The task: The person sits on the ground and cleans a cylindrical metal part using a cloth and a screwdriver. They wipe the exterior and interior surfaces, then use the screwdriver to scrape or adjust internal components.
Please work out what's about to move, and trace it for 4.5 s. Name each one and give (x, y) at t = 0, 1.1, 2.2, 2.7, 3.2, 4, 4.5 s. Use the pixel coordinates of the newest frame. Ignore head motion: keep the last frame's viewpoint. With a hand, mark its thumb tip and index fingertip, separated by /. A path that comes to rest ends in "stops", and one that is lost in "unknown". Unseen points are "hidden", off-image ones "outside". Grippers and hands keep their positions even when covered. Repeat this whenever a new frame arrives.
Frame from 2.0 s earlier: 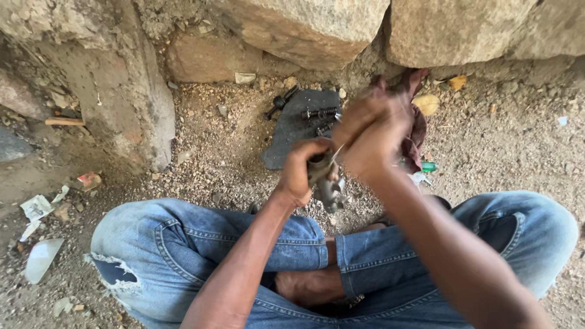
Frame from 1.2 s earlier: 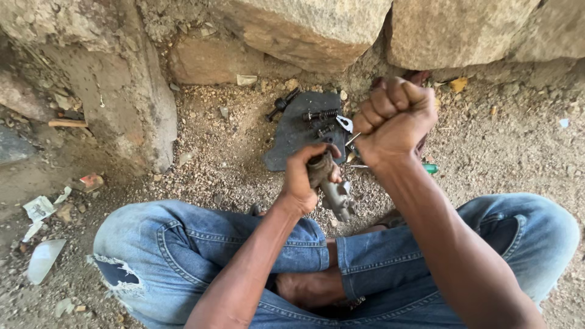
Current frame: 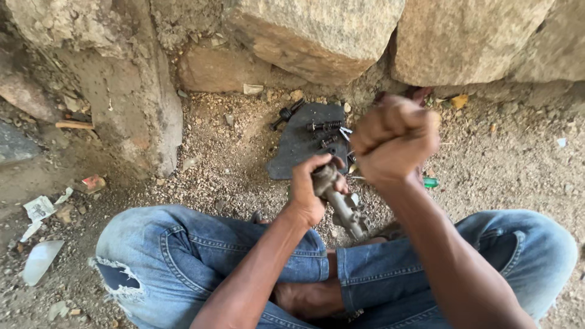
cylindrical metal part: (341, 203) (340, 204) (332, 203) (303, 191) (290, 166) (276, 163) (277, 167)
small green-handled screwdriver: (353, 154) hidden hidden (369, 112) (362, 143) hidden hidden
left hand: (328, 159)/(335, 169) (325, 147)/(328, 158) (326, 148)/(332, 159) (338, 144)/(326, 151) (323, 179)/(311, 153) (321, 165)/(299, 154) (303, 162)/(299, 156)
right hand: (395, 117)/(394, 141) (375, 117)/(378, 143) (369, 121)/(369, 142) (377, 110)/(380, 102) (350, 150)/(354, 141) (326, 167)/(319, 158) (318, 162)/(319, 157)

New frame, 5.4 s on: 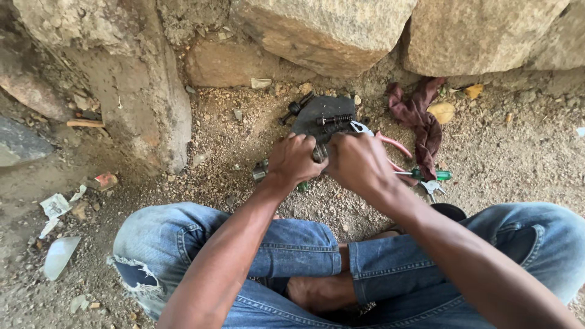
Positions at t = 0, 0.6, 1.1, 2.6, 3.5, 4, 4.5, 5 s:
cylindrical metal part: (290, 161) (291, 162) (290, 156) (294, 158) (295, 157) (295, 155) (299, 146) (304, 155)
small green-handled screwdriver: hidden hidden (356, 120) (346, 128) hidden hidden (368, 122) (360, 141)
left hand: (321, 160)/(307, 152) (330, 167)/(312, 154) (319, 157)/(309, 136) (341, 176)/(313, 151) (344, 172)/(313, 162) (347, 173)/(319, 151) (308, 159)/(312, 139) (316, 157)/(331, 145)
right hand: (335, 151)/(335, 153) (338, 142)/(336, 147) (353, 133)/(348, 111) (353, 91)/(359, 103) (345, 99)/(353, 118) (349, 99)/(359, 118) (375, 98)/(363, 101) (392, 84)/(394, 111)

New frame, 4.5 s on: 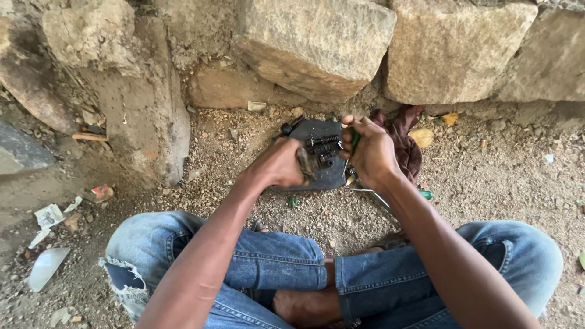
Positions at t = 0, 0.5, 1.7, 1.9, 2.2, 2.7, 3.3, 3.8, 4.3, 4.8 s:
cylindrical metal part: (291, 165) (295, 174) (286, 171) (294, 173) (291, 173) (283, 177) (295, 183) (290, 180) (290, 181) (294, 185)
small green-handled screwdriver: (354, 143) (347, 161) (352, 158) hidden hidden hidden hidden hidden hidden hidden
left hand: (299, 178)/(303, 159) (307, 176)/(321, 165) (310, 175)/(312, 169) (314, 177)/(316, 174) (311, 181)/(311, 178) (303, 178)/(304, 178) (309, 189)/(316, 182) (309, 186)/(317, 179) (311, 189)/(318, 177) (316, 193)/(321, 173)
right hand: (360, 122)/(349, 124) (375, 110)/(377, 134) (374, 115)/(377, 136) (370, 125)/(371, 149) (362, 136)/(358, 163) (354, 139)/(355, 169) (350, 132)/(352, 155) (364, 126)/(370, 149) (362, 126)/(368, 146) (364, 118)/(366, 145)

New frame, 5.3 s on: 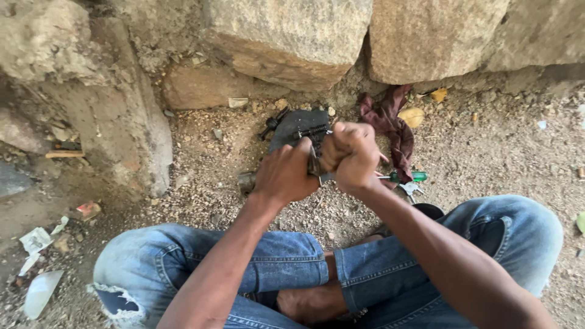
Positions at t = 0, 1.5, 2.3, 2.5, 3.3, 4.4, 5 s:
cylindrical metal part: (280, 175) (293, 178) (291, 177) (289, 173) (287, 169) (310, 180) (318, 187)
left hand: (303, 176)/(304, 163) (311, 187)/(316, 170) (320, 178)/(322, 161) (299, 179)/(310, 162) (303, 169)/(310, 160) (325, 173)/(325, 154) (337, 176)/(331, 161)
right hand: (340, 118)/(349, 149) (364, 107)/(371, 128) (370, 89)/(378, 116) (372, 92)/(380, 120) (376, 89)/(384, 120) (380, 83)/(384, 114) (367, 111)/(373, 129)

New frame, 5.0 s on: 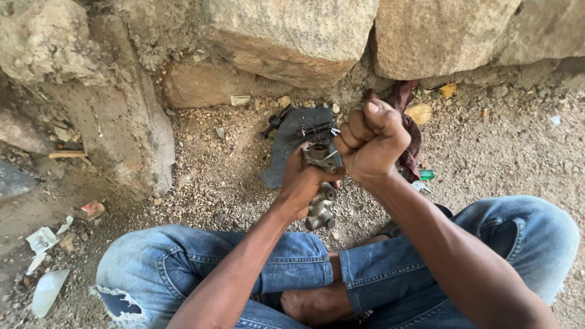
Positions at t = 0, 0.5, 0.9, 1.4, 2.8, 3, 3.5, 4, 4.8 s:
cylindrical metal part: (322, 186) (323, 184) (331, 190) (311, 178) (309, 173) (310, 173) (313, 173) (320, 177) (323, 176)
small green-handled screwdriver: hidden hidden (333, 143) (355, 123) (340, 123) (345, 125) (349, 124) (343, 132) (349, 130)
left hand: (342, 175)/(335, 160) (338, 164)/(338, 160) (348, 173)/(350, 170) (330, 158)/(326, 151) (326, 148)/(313, 135) (327, 147)/(313, 135) (331, 151)/(318, 137) (330, 148)/(321, 136) (329, 146)/(320, 135)
right hand: (372, 109)/(378, 127) (401, 80)/(403, 110) (369, 104)/(376, 125) (386, 92)/(398, 99) (320, 126)/(341, 114) (325, 125)/(350, 112) (329, 127)/(353, 111) (321, 131)/(352, 119) (329, 128)/(354, 119)

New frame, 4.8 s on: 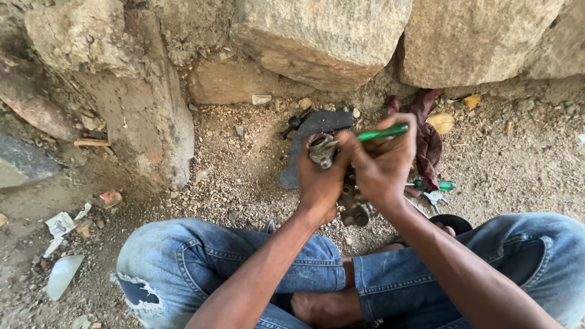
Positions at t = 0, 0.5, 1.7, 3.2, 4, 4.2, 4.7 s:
cylindrical metal part: (339, 180) (329, 175) (327, 175) (298, 162) (286, 179) stops
small green-handled screwdriver: (371, 135) (375, 132) (370, 134) (309, 222) stops
left hand: (347, 151)/(338, 139) (350, 156)/(329, 138) (348, 158)/(330, 139) (314, 173)/(308, 166) (315, 175)/(309, 167) (311, 174)/(311, 171) (312, 176)/(312, 172)
right hand: (350, 132)/(376, 124) (349, 132)/(380, 120) (343, 136)/(373, 113) (368, 157)/(369, 159) (333, 169)/(325, 158) (339, 167)/(335, 135) (330, 156)/(338, 160)

